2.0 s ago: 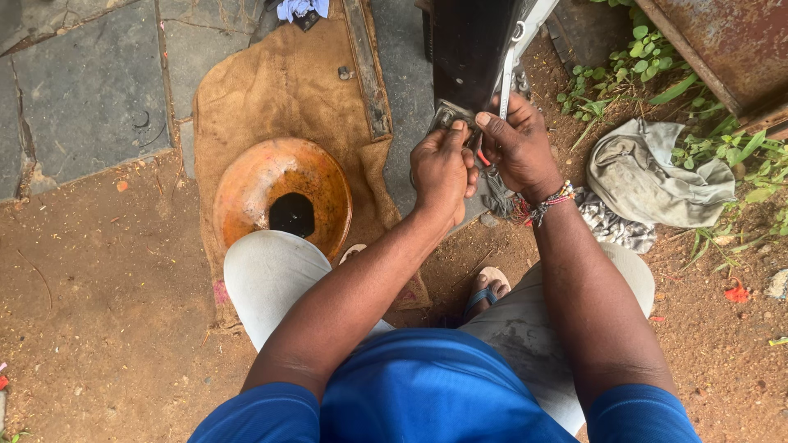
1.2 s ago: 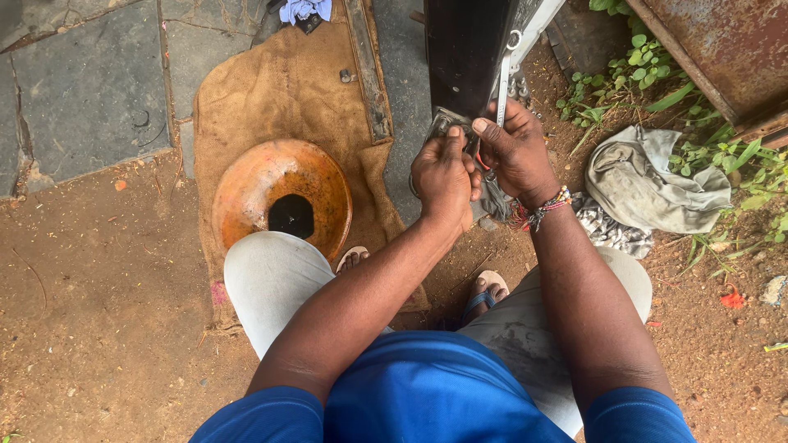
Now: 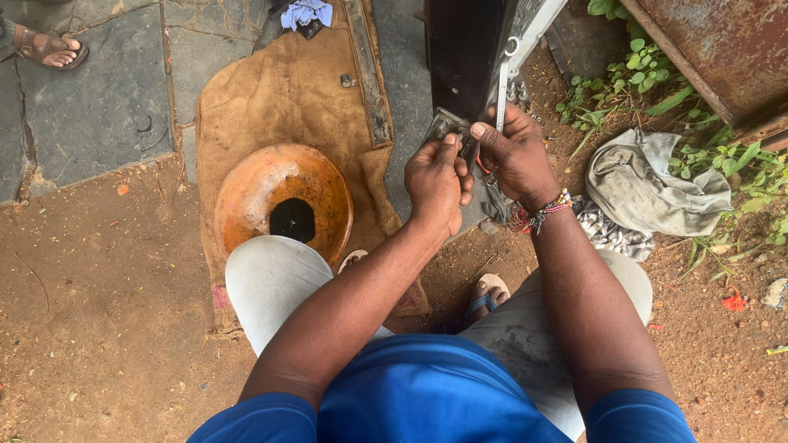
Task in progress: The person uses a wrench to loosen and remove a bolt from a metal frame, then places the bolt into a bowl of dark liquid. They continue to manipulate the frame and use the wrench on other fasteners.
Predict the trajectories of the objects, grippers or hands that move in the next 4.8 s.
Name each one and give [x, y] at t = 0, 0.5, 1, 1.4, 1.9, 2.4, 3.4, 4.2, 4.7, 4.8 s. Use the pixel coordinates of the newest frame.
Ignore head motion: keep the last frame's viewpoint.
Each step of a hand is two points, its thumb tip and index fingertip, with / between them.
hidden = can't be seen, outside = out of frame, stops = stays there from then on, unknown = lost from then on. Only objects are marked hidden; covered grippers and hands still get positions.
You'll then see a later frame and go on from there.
silver ring wrench: [501, 103] [496, 105] [498, 105] [499, 105] [506, 105] [511, 110] [499, 124] stops
black metal frame: [465, 64] [458, 65] [464, 64] [467, 65] [476, 66] [484, 66] [469, 64] stops
small bolt with washer: hidden hidden hidden hidden [436, 185] [441, 163] hidden hidden hidden hidden
left hand: [454, 138]/[462, 149] [456, 132]/[453, 144] [457, 137]/[452, 147] [454, 139]/[452, 148] [442, 156]/[448, 158] [446, 132]/[450, 140] [445, 129]/[442, 139] [440, 128]/[440, 139] stops
right hand: [478, 127]/[481, 118] [475, 135]/[478, 125] [476, 134]/[479, 122] [477, 134]/[479, 121] [484, 129]/[490, 119] [489, 129]/[492, 120] [472, 147]/[473, 138] stops

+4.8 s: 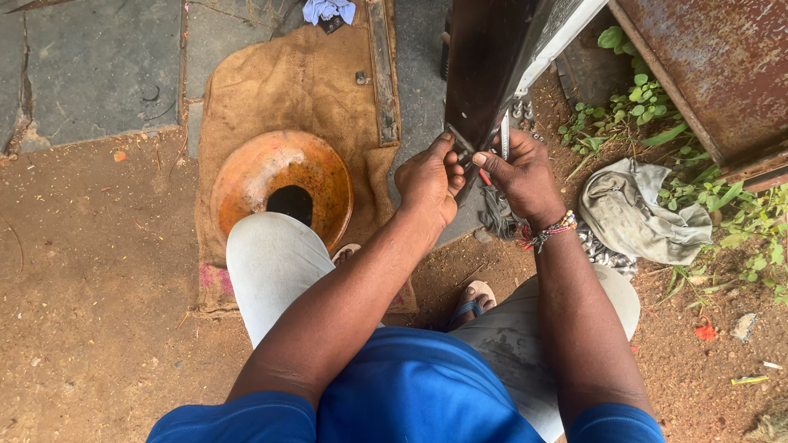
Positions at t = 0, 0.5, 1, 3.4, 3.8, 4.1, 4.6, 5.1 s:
silver ring wrench: [505, 137] [503, 136] [503, 140] hidden hidden hidden [520, 144] [635, 137]
black metal frame: [484, 76] [479, 78] [483, 83] hidden [490, 174] [489, 153] [528, 93] [509, 103]
small bolt with washer: hidden hidden hidden [287, 209] [318, 217] stops
left hand: [449, 138]/[448, 147] [447, 139]/[444, 150] [447, 138]/[447, 148] [248, 217]/[288, 205] [257, 222]/[292, 218] [374, 146]/[369, 140] [507, 130]/[503, 98] [497, 127]/[502, 107]

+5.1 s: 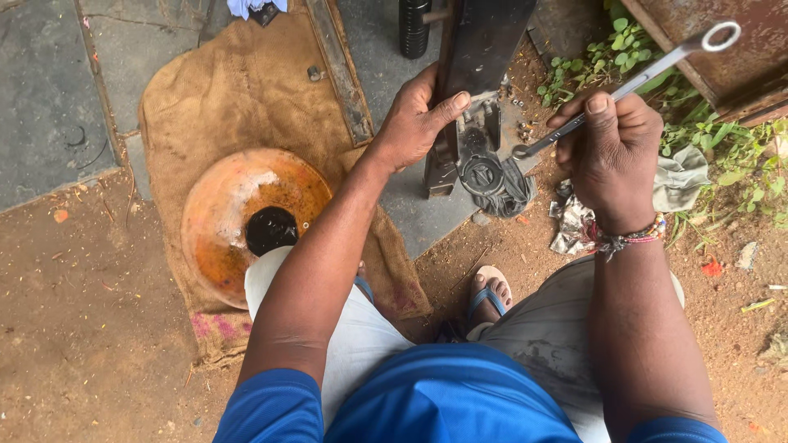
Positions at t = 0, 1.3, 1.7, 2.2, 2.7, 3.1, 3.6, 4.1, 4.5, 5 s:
silver ring wrench: [622, 91] hidden [525, 93] [534, 78] [521, 82] [528, 97] [509, 92] [538, 101] [548, 101] [551, 87]
black metal frame: [478, 68] [472, 87] [500, 44] [511, 28] [518, 24] outside outside [486, 37] [481, 36] [506, 6]
left hand: [470, 97]/[469, 72] [488, 117]/[458, 63] [516, 100]/[467, 37] [524, 93]/[482, 42] [523, 91]/[485, 43] [536, 106]/[497, 48] [513, 134]/[472, 40] [465, 123]/[471, 24] [477, 122]/[466, 30] [519, 125]/[467, 37]
right hand: [597, 98]/[570, 119] [474, 90]/[476, 96] [621, 88]/[581, 63] outside outside [525, 85]/[529, 86] [514, 71]/[516, 79] [597, 49]/[585, 57] [626, 56]/[605, 66] [593, 52]/[584, 60]

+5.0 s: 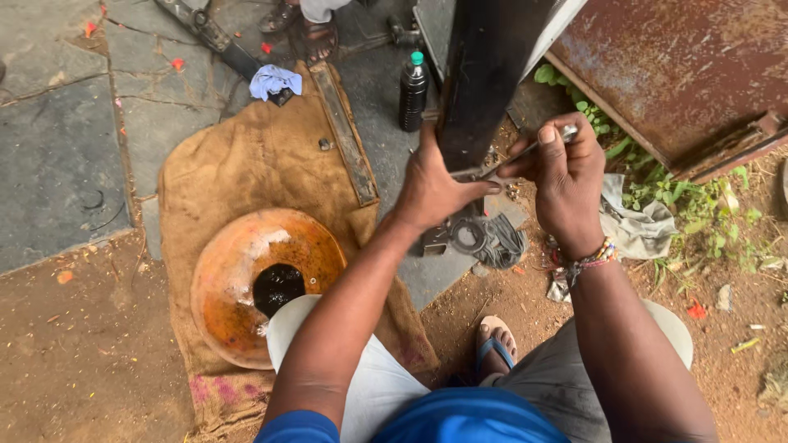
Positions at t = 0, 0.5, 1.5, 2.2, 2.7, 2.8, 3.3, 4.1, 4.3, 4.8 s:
silver ring wrench: [523, 153] [497, 155] [534, 164] [481, 159] [553, 152] [552, 150] [539, 147] [507, 150] stops
black metal frame: [480, 92] [523, 71] [498, 88] [500, 89] [481, 107] [476, 111] [484, 113] [478, 93] [481, 90] [483, 82]
left hand: [500, 183]/[449, 115] [505, 157]/[474, 123] [486, 191]/[462, 129] [484, 192]/[459, 134] [483, 198]/[461, 126] [478, 179]/[462, 128] [474, 165]/[463, 124] [497, 171]/[443, 134] [492, 173]/[444, 136] [490, 174]/[448, 137]
right hand: [553, 126]/[546, 132] [492, 147]/[498, 148] [571, 140]/[548, 155] [465, 161]/[469, 174] [555, 137]/[537, 153] [555, 137]/[538, 154] [520, 144]/[513, 158] [491, 154]/[494, 161] [558, 124]/[536, 126] [656, 83]/[605, 38]

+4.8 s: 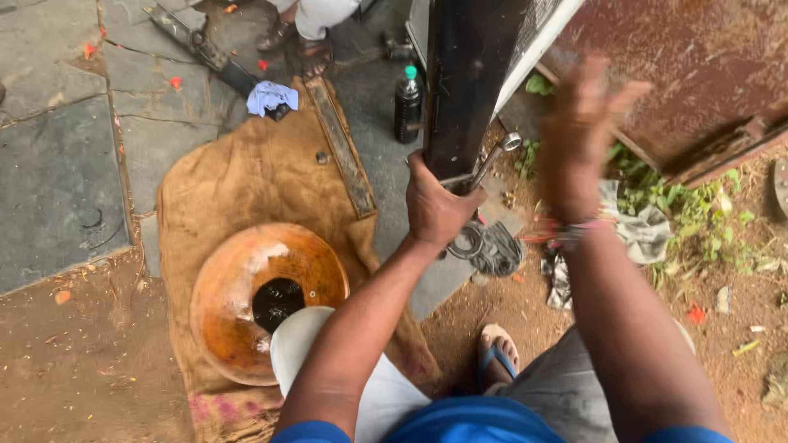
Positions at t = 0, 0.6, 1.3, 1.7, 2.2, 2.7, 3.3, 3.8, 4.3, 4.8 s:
silver ring wrench: [489, 162] [482, 170] [464, 165] [525, 159] [506, 158] [500, 158] [487, 165] [439, 174] [428, 174] [530, 160]
black metal frame: [465, 96] [471, 98] [465, 115] [450, 120] [459, 119] [476, 118] [482, 113] [450, 113] [492, 116] [458, 127]
left hand: [477, 184]/[434, 150] [477, 184]/[436, 153] [480, 176]/[438, 145] [483, 197]/[425, 134] [482, 192]/[436, 146] [485, 197]/[446, 152] [485, 181]/[445, 150] [465, 167]/[428, 148] [476, 196]/[460, 181] [472, 200]/[450, 151]
right hand: [628, 91]/[578, 51] [599, 66]/[570, 37] [456, 159]/[461, 173] [540, 139]/[523, 152] [498, 156]/[493, 170] [480, 159]/[479, 173] [666, 88]/[639, 74] [521, 142]/[504, 102] [419, 182]/[422, 181] [627, 121]/[561, 142]

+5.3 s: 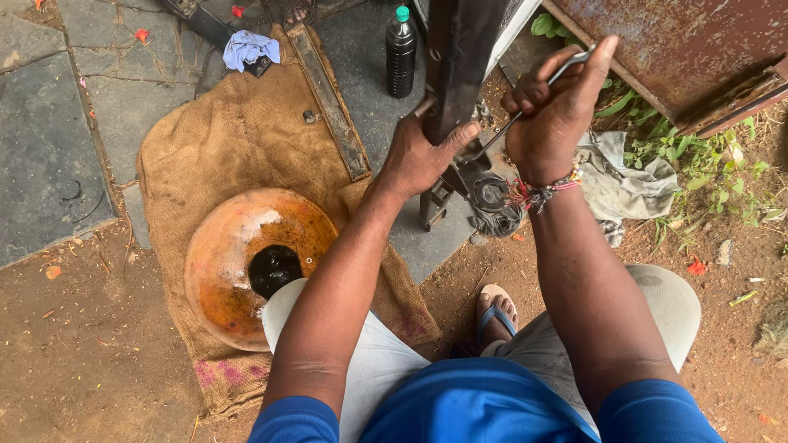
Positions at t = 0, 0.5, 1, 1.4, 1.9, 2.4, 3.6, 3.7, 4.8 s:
silver ring wrench: [527, 107] [524, 104] [483, 152] [501, 157] [530, 139] [543, 134] [458, 170] [450, 175] [533, 160]
black metal frame: [462, 76] [470, 72] [483, 74] [496, 74] [503, 75] [501, 75] [489, 80] stops
left hand: [477, 130]/[462, 118] [481, 137]/[463, 108] [483, 133]/[470, 112] [491, 137]/[483, 121] [491, 136]/[479, 134] [484, 139]/[471, 145] [474, 138]/[466, 141] stops
right hand: [621, 47]/[555, 84] [604, 62]/[540, 97] [478, 153]/[470, 140] [470, 157]/[484, 145] [509, 140]/[508, 150] [523, 133]/[516, 142] [471, 165]/[476, 161] [468, 174]/[473, 167] [503, 154]/[505, 154]

